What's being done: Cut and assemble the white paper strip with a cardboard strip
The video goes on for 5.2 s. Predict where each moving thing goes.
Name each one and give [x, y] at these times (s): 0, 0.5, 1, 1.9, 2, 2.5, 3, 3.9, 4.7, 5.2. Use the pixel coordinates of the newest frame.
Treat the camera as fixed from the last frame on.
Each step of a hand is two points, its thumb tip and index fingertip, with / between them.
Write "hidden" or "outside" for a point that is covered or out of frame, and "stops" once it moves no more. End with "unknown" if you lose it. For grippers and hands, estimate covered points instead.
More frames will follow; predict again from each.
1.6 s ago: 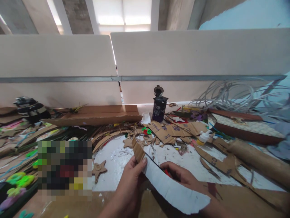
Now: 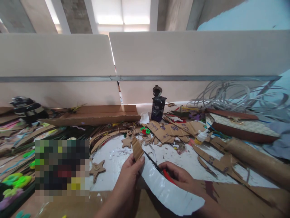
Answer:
curved white paper and cardboard strip: [162, 187] [157, 183] [145, 189] [136, 181] [135, 180] [137, 180] [138, 182] [140, 186] stops
red and yellow handled scissors: [164, 173] [169, 168] hidden hidden hidden hidden [190, 157] stops
thin curled white paper trimming: hidden hidden [150, 162] [152, 157] [149, 153] [151, 151] [152, 156] [146, 155] stops
left hand: [148, 157]/[145, 152] [144, 155]/[143, 151] [140, 155]/[140, 151] [142, 156]/[145, 149] [141, 154]/[143, 147] [141, 152]/[141, 146] [146, 155]/[143, 151] [148, 154]/[149, 160] [147, 154]/[149, 160] [142, 153]/[147, 157]
right hand: [162, 175]/[157, 173] [163, 177]/[162, 169] unknown

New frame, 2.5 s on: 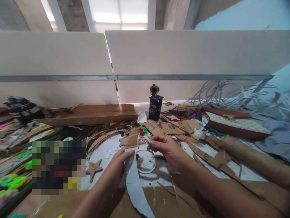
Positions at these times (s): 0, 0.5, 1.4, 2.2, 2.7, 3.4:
curved white paper and cardboard strip: [133, 179] [134, 181] [136, 185] [136, 186] [135, 185] [132, 181]
thin curled white paper trimming: [147, 150] [148, 154] [142, 154] [142, 154] [141, 153] [140, 150]
left hand: [137, 151]/[137, 145] [142, 154]/[140, 150] [144, 153]/[145, 159] [143, 153]/[145, 159] [139, 152]/[143, 156] [135, 149]/[137, 156]
right hand: [150, 142]/[149, 143] [146, 147]/[149, 151] [145, 151]/[148, 156] [145, 153]/[148, 158] [148, 155]/[143, 156] [148, 154]/[148, 156]

